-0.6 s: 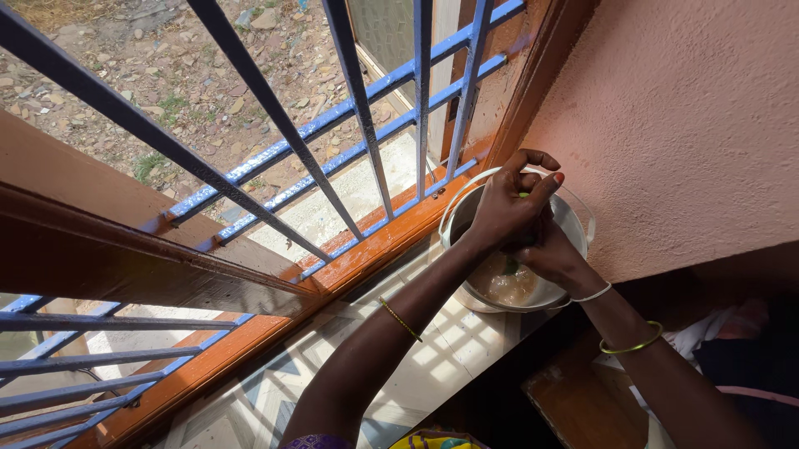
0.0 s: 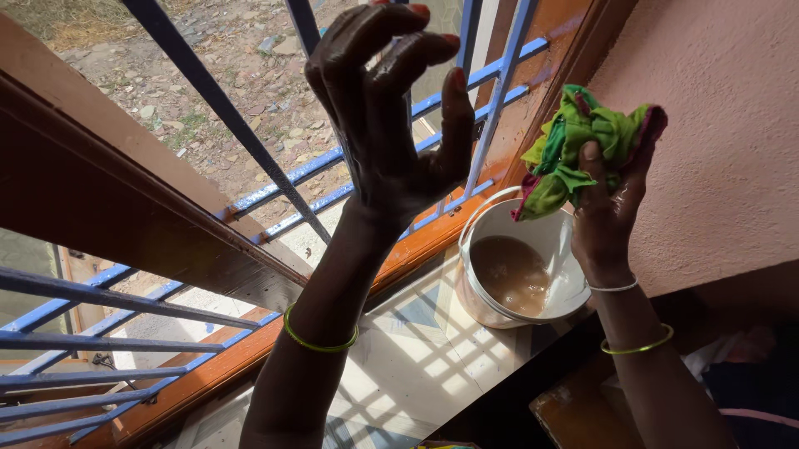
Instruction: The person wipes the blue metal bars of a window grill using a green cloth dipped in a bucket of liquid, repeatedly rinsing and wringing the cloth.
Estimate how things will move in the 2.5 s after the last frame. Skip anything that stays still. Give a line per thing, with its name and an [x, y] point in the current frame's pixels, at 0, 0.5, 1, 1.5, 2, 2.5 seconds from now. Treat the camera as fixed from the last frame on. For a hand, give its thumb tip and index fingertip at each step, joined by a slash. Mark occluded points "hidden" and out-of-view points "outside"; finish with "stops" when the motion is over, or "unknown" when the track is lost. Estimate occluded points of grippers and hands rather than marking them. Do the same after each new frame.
green cloth with magenta edge: [584, 147] [590, 120] [595, 93] [601, 68] [561, 8] outside
left hand: [458, 80]/[444, 47] [334, 15]/outside [348, 25]/outside [350, 23]/outside stops
right hand: [585, 151]/[648, 116] outside unknown

